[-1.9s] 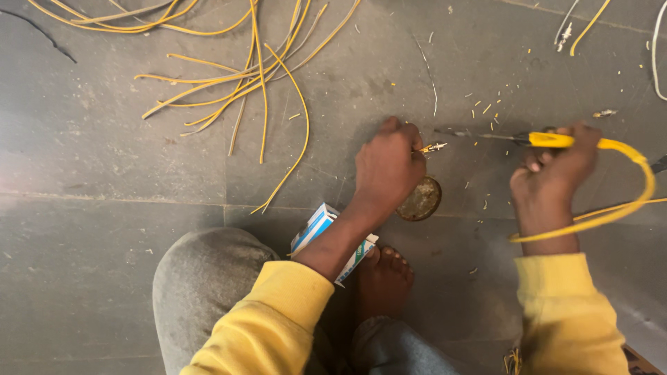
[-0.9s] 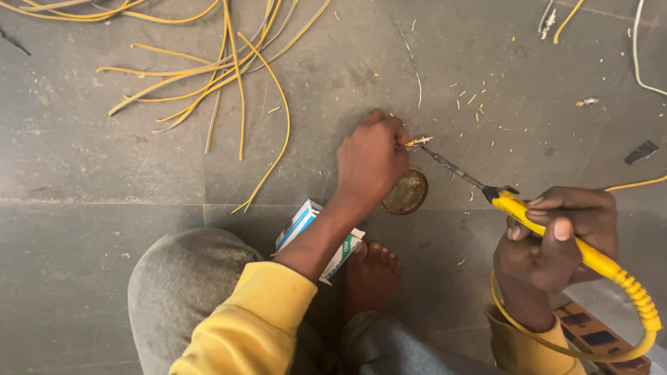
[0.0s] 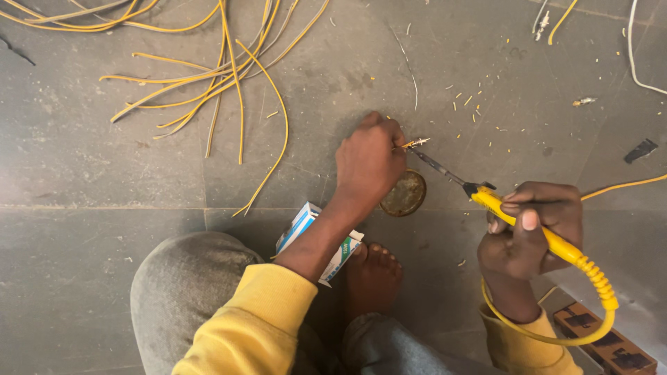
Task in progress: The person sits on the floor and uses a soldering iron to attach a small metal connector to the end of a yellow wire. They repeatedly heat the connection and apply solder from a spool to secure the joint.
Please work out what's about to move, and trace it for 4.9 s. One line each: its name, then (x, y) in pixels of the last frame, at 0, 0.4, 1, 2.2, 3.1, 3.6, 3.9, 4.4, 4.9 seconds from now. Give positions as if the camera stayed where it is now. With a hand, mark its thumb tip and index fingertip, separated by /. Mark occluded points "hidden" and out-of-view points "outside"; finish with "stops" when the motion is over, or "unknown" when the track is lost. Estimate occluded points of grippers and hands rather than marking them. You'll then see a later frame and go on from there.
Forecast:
yellow soldering iron: (490, 201) (479, 211) (481, 210) (484, 207) (482, 210) (482, 209) (482, 209) (481, 205) (481, 203)
right hand: (534, 215)/(519, 212) (509, 234)/(498, 228) (511, 232)/(499, 228) (517, 231)/(501, 225) (512, 232)/(498, 227) (509, 230)/(500, 225) (513, 232)/(502, 227) (512, 228)/(500, 225) (513, 223)/(501, 221)

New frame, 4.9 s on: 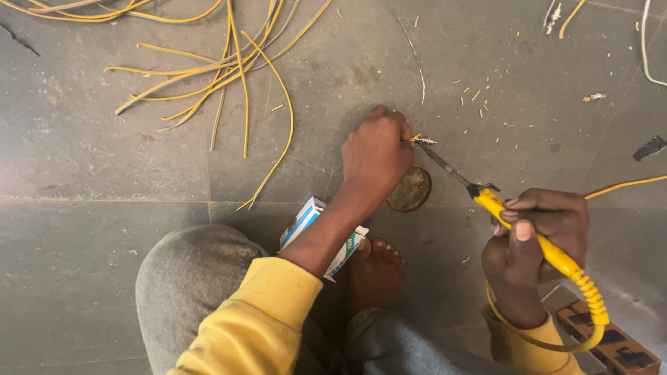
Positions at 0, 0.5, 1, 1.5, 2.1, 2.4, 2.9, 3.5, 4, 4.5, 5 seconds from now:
yellow soldering iron: (491, 202) (490, 207) (491, 202) (491, 200) (565, 187) (492, 145) (490, 139) (482, 133) (478, 127) (504, 136) (529, 224)
short yellow wire: (414, 138) (412, 138) (411, 135) (412, 134) (402, 136) (399, 133) (405, 133) stops
small metal connector: (427, 141) (427, 144) (425, 145) (421, 145) (423, 154) (432, 150) (439, 153) (434, 154) (433, 152) (432, 149) (432, 142)
left hand: (397, 144)/(402, 141) (395, 139)/(403, 135) (397, 137)/(402, 134) (395, 137)/(401, 134) (400, 130)/(399, 129) (406, 132)/(406, 130) (424, 139)/(425, 136) (414, 148)/(415, 142) (412, 153)/(416, 142) (409, 150)/(414, 141) (405, 142)/(412, 135)
right hand: (525, 223)/(511, 220) (523, 228)/(511, 226) (526, 223)/(514, 221) (525, 220)/(512, 219) (505, 209)/(509, 197) (437, 169)/(450, 157) (447, 170)/(453, 153) (453, 168)/(443, 150) (450, 165)/(441, 148) (462, 166)/(463, 146) (561, 236)/(563, 236)

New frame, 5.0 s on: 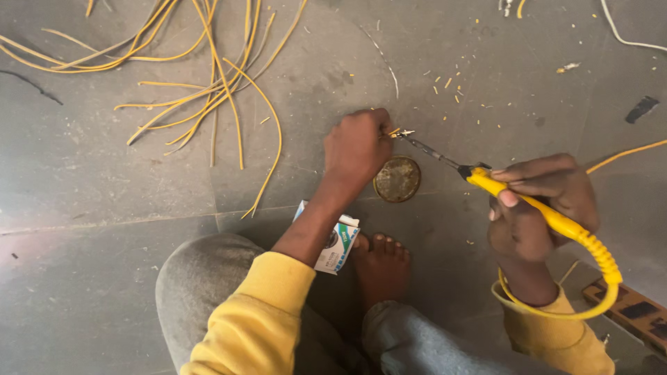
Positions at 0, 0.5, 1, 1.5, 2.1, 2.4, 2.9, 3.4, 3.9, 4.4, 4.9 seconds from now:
yellow soldering iron: (487, 181) (472, 170) (470, 172) (475, 164) (492, 157) (485, 150) (485, 162) outside outside outside outside
short yellow wire: (393, 133) (396, 130) (395, 131) (394, 128) (388, 127) (386, 125) (384, 115) (309, 167) stops
small metal connector: (405, 132) (406, 131) (405, 132) (403, 146) stops
left hand: (380, 136)/(387, 130) (380, 136)/(385, 130) (379, 136)/(384, 130) (380, 134)/(382, 128) (375, 133)/(377, 126) (377, 132)/(377, 122) (375, 120)/(376, 111) (387, 168)/(379, 142) (488, 332)/(505, 323) (472, 327)/(467, 314) (454, 318)/(430, 314)
right hand: (515, 185)/(520, 187) (496, 173)/(495, 177) (487, 163)/(491, 173) (500, 156)/(497, 164) (525, 161)/(531, 158) (517, 145)/(519, 145) (516, 152)/(516, 159) outside outside outside outside

